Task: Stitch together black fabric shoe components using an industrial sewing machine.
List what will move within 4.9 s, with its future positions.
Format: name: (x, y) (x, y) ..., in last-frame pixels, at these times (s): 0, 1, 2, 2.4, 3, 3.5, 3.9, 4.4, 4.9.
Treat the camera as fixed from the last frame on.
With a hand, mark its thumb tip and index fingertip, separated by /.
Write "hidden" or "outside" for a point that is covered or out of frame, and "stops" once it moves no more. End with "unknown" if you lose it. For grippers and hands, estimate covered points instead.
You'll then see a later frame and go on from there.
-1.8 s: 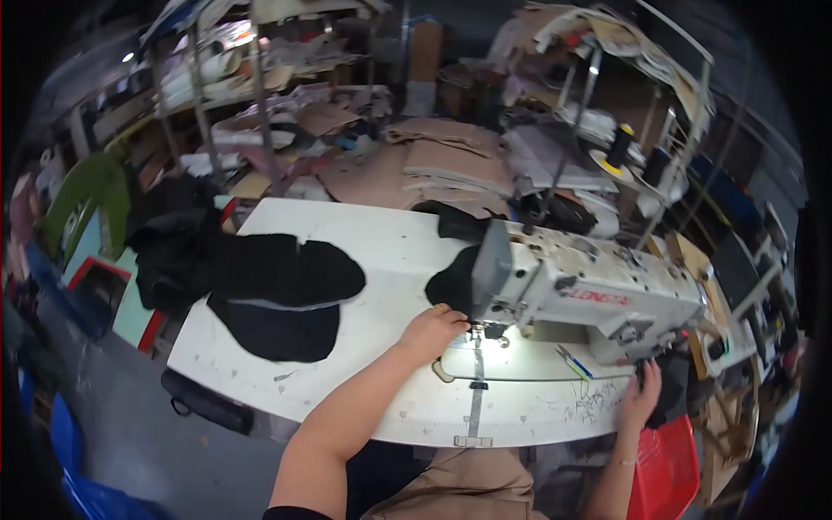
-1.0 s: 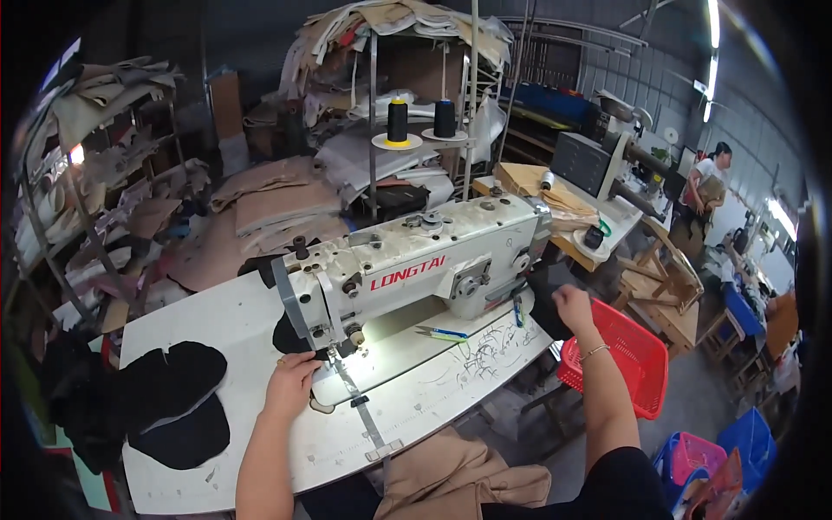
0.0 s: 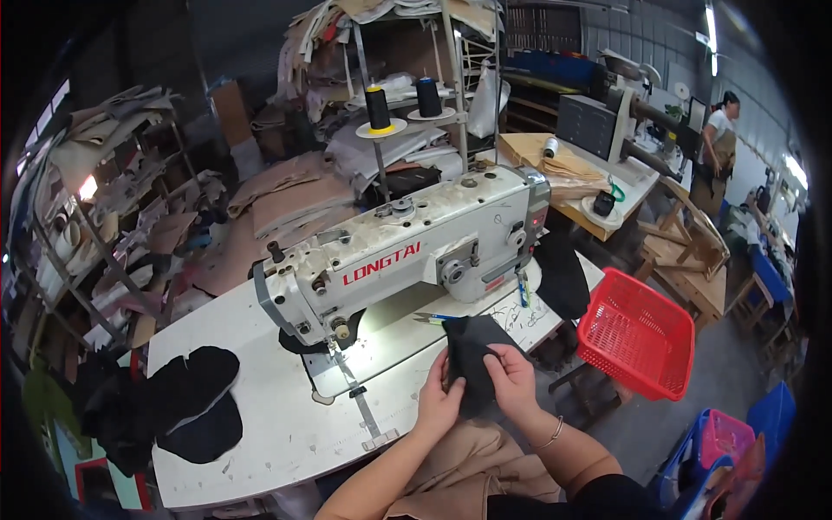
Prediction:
large black fabric shoe piece: (478, 357) (464, 417) (210, 399) (228, 418) (228, 418) (228, 418) (228, 418) (237, 420) outside
narrow curved black fabric shoe piece: (562, 276) (562, 276) (556, 277) (559, 268) (597, 239) (445, 385) (474, 449) (542, 447) (459, 392)
left hand: (460, 375)/(448, 352) (450, 449)/(475, 441) (212, 448)/(209, 432) (252, 453)/(246, 439) (309, 432)/(311, 420) (436, 414)/(431, 407) (288, 403)/(289, 391) (226, 391)/(222, 383) outside/(373, 519)
right hand: (489, 356)/(486, 347) (496, 420)/(467, 374) (551, 282)/(558, 279) (552, 286)/(553, 286) (611, 240)/(612, 242) (461, 427)/(464, 404) (487, 413)/(483, 394) (546, 382)/(553, 367) (423, 363)/(420, 356)

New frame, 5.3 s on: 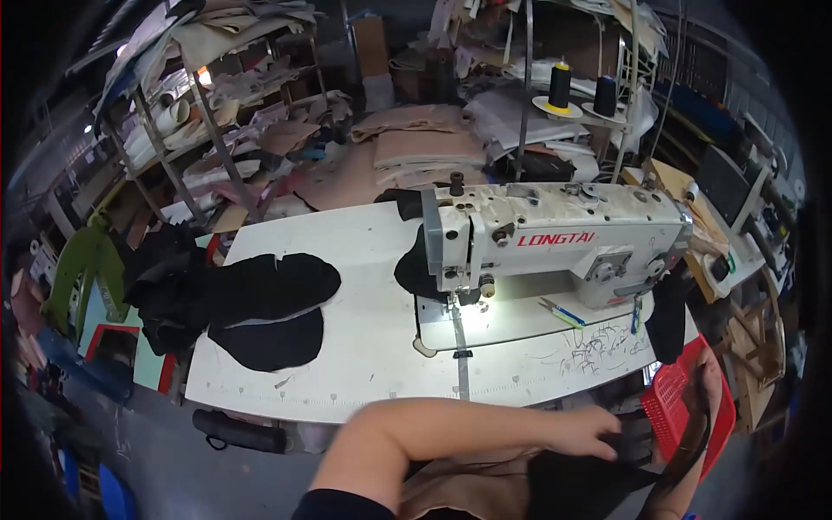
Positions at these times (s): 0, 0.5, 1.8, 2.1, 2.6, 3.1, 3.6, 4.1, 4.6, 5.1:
large black fabric shoe piece: (582, 484) (426, 389) (423, 373) (423, 376) (417, 371) stops
narrow curved black fabric shoe piece: (694, 422) (527, 379) (496, 374) (494, 375) (481, 367) stops
left hand: (607, 454)/(614, 436) (436, 340)/(430, 322) (439, 323)/(437, 317) (438, 324)/(437, 318) (438, 322)/(436, 316) (438, 319)/(438, 311) (436, 325)/(440, 317) stops
right hand: (708, 366)/(699, 367) (488, 322)/(487, 318) (465, 313)/(488, 308) (466, 317)/(491, 313) (463, 315)/(487, 312) stops

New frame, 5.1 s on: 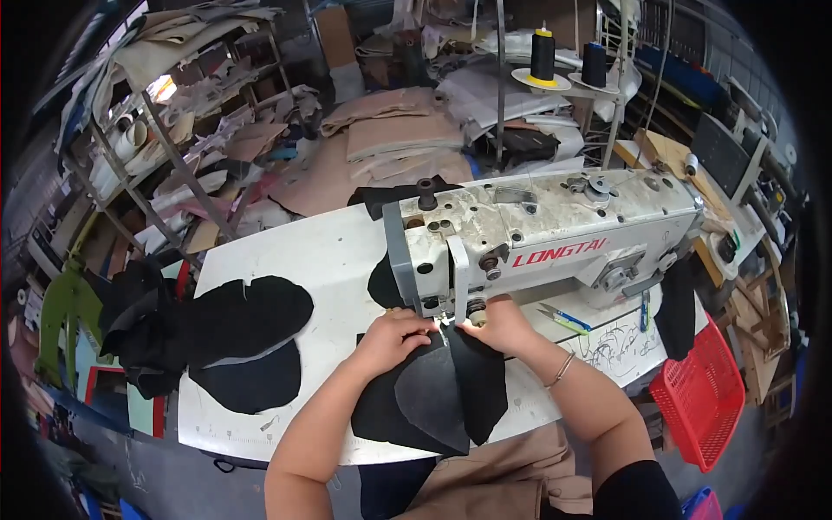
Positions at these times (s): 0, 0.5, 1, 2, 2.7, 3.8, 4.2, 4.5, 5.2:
large black fabric shoe piece: (411, 396) (412, 398) (409, 395) (416, 391) (417, 384) (406, 376) (410, 366) (398, 375) (405, 372)
narrow curved black fabric shoe piece: (481, 383) (482, 386) (479, 383) (492, 377) (497, 367) (488, 325) (481, 327) (474, 360) (487, 365)
left hand: (430, 342)/(432, 330) (429, 341)/(429, 332) (429, 333)/(424, 324) (431, 328)/(425, 319) (432, 323)/(426, 315) (454, 402)/(389, 360) (420, 359)/(419, 345) (458, 449)/(466, 416) (461, 449)/(466, 424)
right hand: (460, 323)/(477, 316) (456, 325)/(474, 317) (461, 324)/(476, 317) (456, 321)/(476, 314) (616, 300)/(626, 287) (510, 362)/(498, 341) (506, 351)/(498, 337) (502, 402)/(479, 387) (499, 415)/(483, 405)

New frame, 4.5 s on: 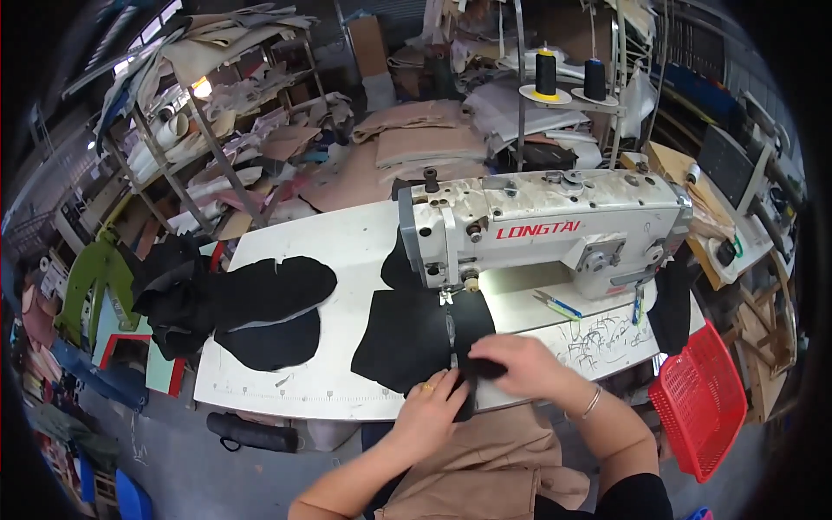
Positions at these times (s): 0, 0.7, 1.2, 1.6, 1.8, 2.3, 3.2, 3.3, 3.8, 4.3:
large black fabric shoe piece: (406, 342) (413, 342) (408, 341) (405, 335) (407, 337) (407, 318) (407, 305) (406, 303) stops
left hand: (454, 417)/(463, 385) (456, 419)/(463, 393) (456, 415)/(464, 398) (461, 407)/(469, 388) (462, 407)/(472, 389) (459, 386)/(467, 369) (433, 372)/(449, 362) (432, 368)/(447, 359) (444, 371)/(461, 355) (441, 372)/(462, 355)
right hand: (496, 372)/(475, 354) (493, 386)/(479, 375) (489, 390)/(478, 379) (484, 371)/(475, 362) (482, 374)/(474, 367) (477, 350)/(468, 345) (482, 338)/(470, 336) (479, 338)/(468, 336) (488, 315)/(477, 312) (480, 335)/(474, 330)

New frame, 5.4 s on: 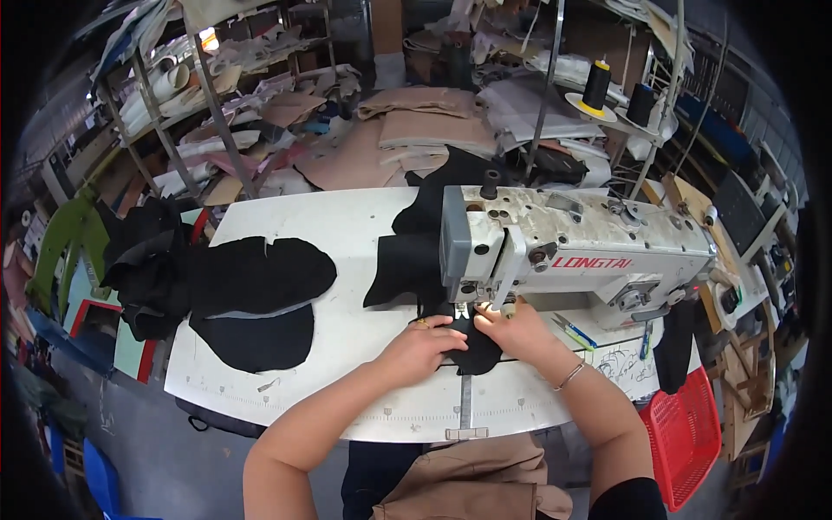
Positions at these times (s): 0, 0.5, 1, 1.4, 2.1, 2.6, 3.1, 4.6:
large black fabric shoe piece: (413, 279) (418, 266) (428, 285) (430, 284) (428, 282) (429, 280) (427, 277) (426, 306)
left hand: (440, 354)/(462, 348) (433, 345)/(455, 342) (412, 248)/(400, 260) (414, 249)/(406, 253) (415, 249)/(415, 256) (416, 252)/(416, 256) (415, 258)/(413, 251) (439, 353)/(456, 332)
right hand: (491, 328)/(488, 323) (505, 333)/(487, 319) (502, 331)/(490, 325) (500, 335)/(490, 329) (499, 334)/(488, 325) (499, 332)/(490, 325) (500, 333)/(487, 325) (481, 338)/(473, 311)

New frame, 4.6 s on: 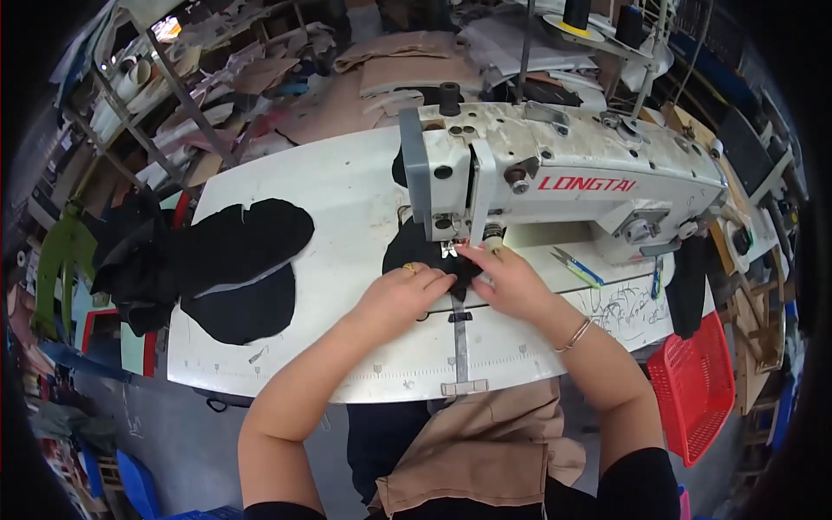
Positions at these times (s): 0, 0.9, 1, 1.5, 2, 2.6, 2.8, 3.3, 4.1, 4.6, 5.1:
large black fabric shoe piece: (411, 252) (410, 254) (410, 254) (407, 250) (406, 249) (402, 230) (399, 229) (399, 215) (397, 206) (395, 225) (417, 242)
narrow curved black fabric shoe piece: (467, 270) (470, 262) (470, 262) (469, 259) (469, 260) (465, 256) (465, 257) (463, 249) (472, 238) stops
black fabric shoe piece: (686, 291) (686, 291) (686, 291) (686, 291) (686, 291) (686, 291) (686, 291) (686, 291) (686, 291) (690, 280) (694, 272)
left hand: (431, 302)/(446, 277) (432, 303)/(440, 294) (430, 306)/(440, 299) (428, 307)/(444, 298) (426, 305)/(443, 299) (425, 284)/(437, 278) (424, 283)/(436, 276) (425, 269)/(437, 262) (427, 260)/(440, 254) (409, 256)/(422, 247) (417, 336)/(426, 322)
right hand: (475, 282)/(462, 253) (484, 301)/(470, 293) (482, 304)/(468, 296) (482, 303)/(471, 296) (483, 305)/(472, 299) (476, 287)/(468, 280) (481, 298)/(475, 292) (482, 280)/(479, 277) (621, 284)/(638, 257) (686, 286)/(696, 278) (671, 290)/(679, 294)

